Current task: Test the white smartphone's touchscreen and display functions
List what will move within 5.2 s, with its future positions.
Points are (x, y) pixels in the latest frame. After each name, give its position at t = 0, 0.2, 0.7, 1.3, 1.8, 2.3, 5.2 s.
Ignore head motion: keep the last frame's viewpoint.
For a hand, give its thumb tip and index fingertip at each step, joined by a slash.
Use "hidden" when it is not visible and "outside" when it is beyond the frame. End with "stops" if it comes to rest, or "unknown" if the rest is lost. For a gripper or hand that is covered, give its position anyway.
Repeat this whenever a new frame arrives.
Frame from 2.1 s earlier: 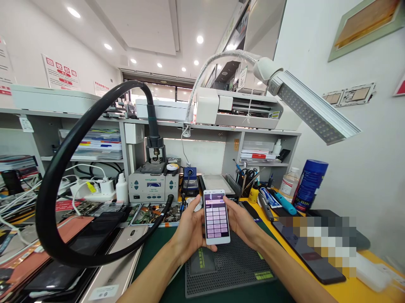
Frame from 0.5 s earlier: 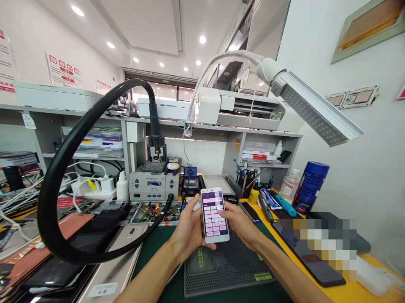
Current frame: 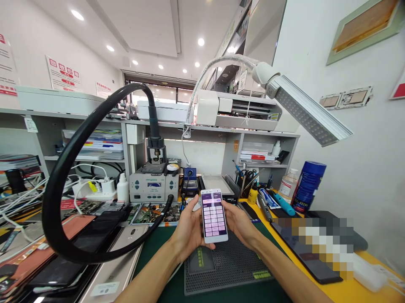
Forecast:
white smartphone: (214, 215) (214, 216) (214, 219) (218, 220) (217, 226) (210, 217) (220, 209)
left hand: (199, 196)/(219, 206) (200, 197)/(219, 208) (200, 198)/(219, 211) (202, 199)/(221, 210) (201, 200)/(222, 213) (196, 195)/(217, 210) (258, 223)/(246, 193)
right hand: (222, 199)/(208, 205) (221, 200)/(208, 207) (217, 210)/(208, 210) (231, 193)/(221, 198) (204, 186)/(208, 194) (219, 211)/(214, 209) (226, 200)/(211, 201)

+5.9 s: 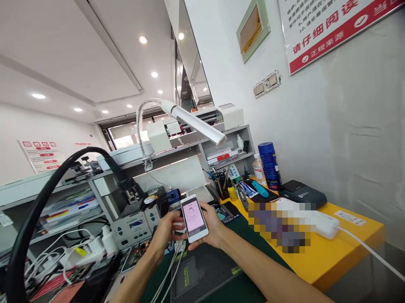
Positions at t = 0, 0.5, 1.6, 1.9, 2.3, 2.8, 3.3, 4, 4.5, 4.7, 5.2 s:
white smartphone: (194, 218) (188, 226) (180, 228) (184, 230) (184, 230) (183, 230) (184, 234) stops
left hand: (180, 210)/(185, 212) (176, 230)/(185, 228) (169, 236)/(179, 227) (179, 248)/(188, 228) (182, 246)/(188, 227) (177, 248)/(186, 229) (176, 246)/(186, 233) (175, 243)/(186, 233) (178, 246)/(189, 232) (181, 252)/(190, 230) (182, 253)/(191, 232)
right hand: (197, 205)/(183, 217) (191, 224)/(180, 232) (186, 234)/(177, 224) (191, 245)/(179, 227) (190, 243)/(178, 229) (191, 247)/(179, 228) (191, 250)/(179, 231) (192, 246)/(181, 231) (195, 252)/(179, 232) stops

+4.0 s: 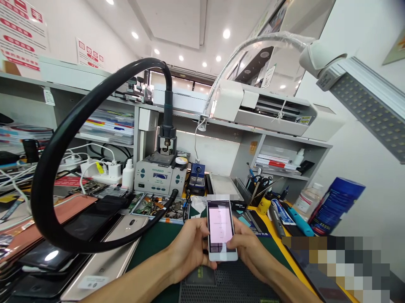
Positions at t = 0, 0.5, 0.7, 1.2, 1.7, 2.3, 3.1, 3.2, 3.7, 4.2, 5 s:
left hand: (209, 232)/(222, 226) (212, 237)/(224, 227) (215, 248)/(226, 226) (215, 249)/(226, 228) (214, 246)/(226, 227) (219, 251)/(225, 225) (217, 248)/(224, 225) (214, 247)/(225, 224) (218, 251)/(224, 224) (219, 240)/(224, 223) (216, 228)/(226, 226)
right hand: (228, 248)/(215, 220) (232, 259)/(213, 220) (233, 259)/(213, 219) (231, 260)/(213, 222) (223, 233)/(214, 219) (226, 221)/(215, 216) (228, 219)/(214, 218) (228, 218)/(215, 218) (228, 217)/(214, 218) (223, 230)/(214, 217) (227, 243)/(217, 222)

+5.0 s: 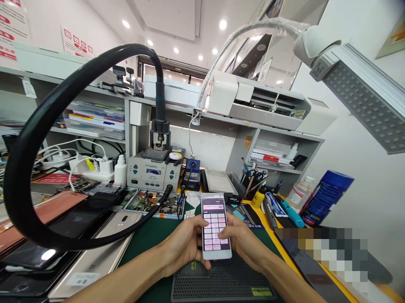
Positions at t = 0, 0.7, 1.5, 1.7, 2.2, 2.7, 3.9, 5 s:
left hand: (209, 222)/(219, 219) (206, 208)/(219, 219) (209, 213)/(218, 221) (207, 209)/(218, 220) (206, 209)/(218, 219) (209, 214)/(219, 222) (205, 226)/(218, 221) (203, 220)/(216, 218)
right hand: (220, 236)/(210, 216) (220, 235)/(210, 215) (223, 207)/(206, 211) (224, 207)/(207, 210) (223, 207)/(207, 211) (223, 208)/(206, 212) (216, 241)/(208, 216) (221, 209)/(206, 212)

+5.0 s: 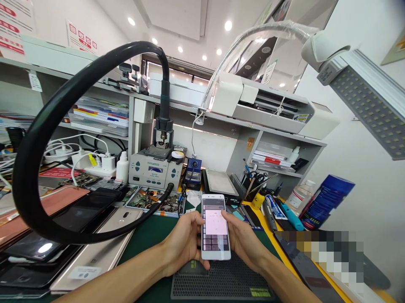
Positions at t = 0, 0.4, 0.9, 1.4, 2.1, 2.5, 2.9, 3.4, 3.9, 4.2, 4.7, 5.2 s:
white smartphone: (215, 226) (215, 226) (215, 225) (215, 225) (214, 225) (214, 224) (215, 224) (216, 225) (216, 226) (216, 225) (216, 225) (213, 211)
left hand: (205, 219)/(217, 218) (205, 216)/(217, 216) (204, 204)/(219, 215) (206, 204)/(218, 218) (205, 204)/(218, 218) (203, 203)/(218, 218) (203, 203)/(219, 217) (205, 205)/(220, 217) (203, 204)/(219, 218) (203, 204)/(219, 218) (204, 204)/(219, 218) (209, 207)/(220, 211)
right hand: (222, 209)/(207, 211) (222, 211)/(208, 210) (225, 205)/(208, 209) (224, 207)/(207, 210) (224, 207)/(205, 212) (223, 208)/(205, 211) (224, 207)/(208, 209) (216, 226)/(209, 214) (219, 216)/(210, 213) (219, 214)/(211, 213) (222, 210)/(209, 213) (209, 226)/(210, 207)

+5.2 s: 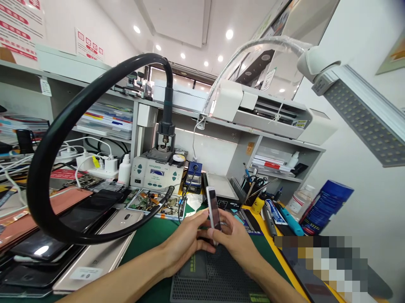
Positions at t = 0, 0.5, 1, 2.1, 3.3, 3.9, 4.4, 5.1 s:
white smartphone: (213, 214) (233, 204) (218, 217) (213, 222) (211, 224) (213, 225) (218, 227) (218, 232)
left hand: (209, 210)/(220, 214) (206, 215)/(214, 219) (199, 202)/(218, 210) (205, 204)/(218, 214) (199, 200)/(217, 214) (201, 201)/(220, 215) (206, 204)/(226, 219) (209, 208)/(226, 219)
right hand: (209, 229)/(210, 210) (243, 201)/(220, 205) (211, 226)/(220, 213) (223, 216)/(221, 220) (219, 241)/(209, 211) (226, 236)/(211, 211) (232, 229)/(216, 215) (230, 211)/(215, 219)

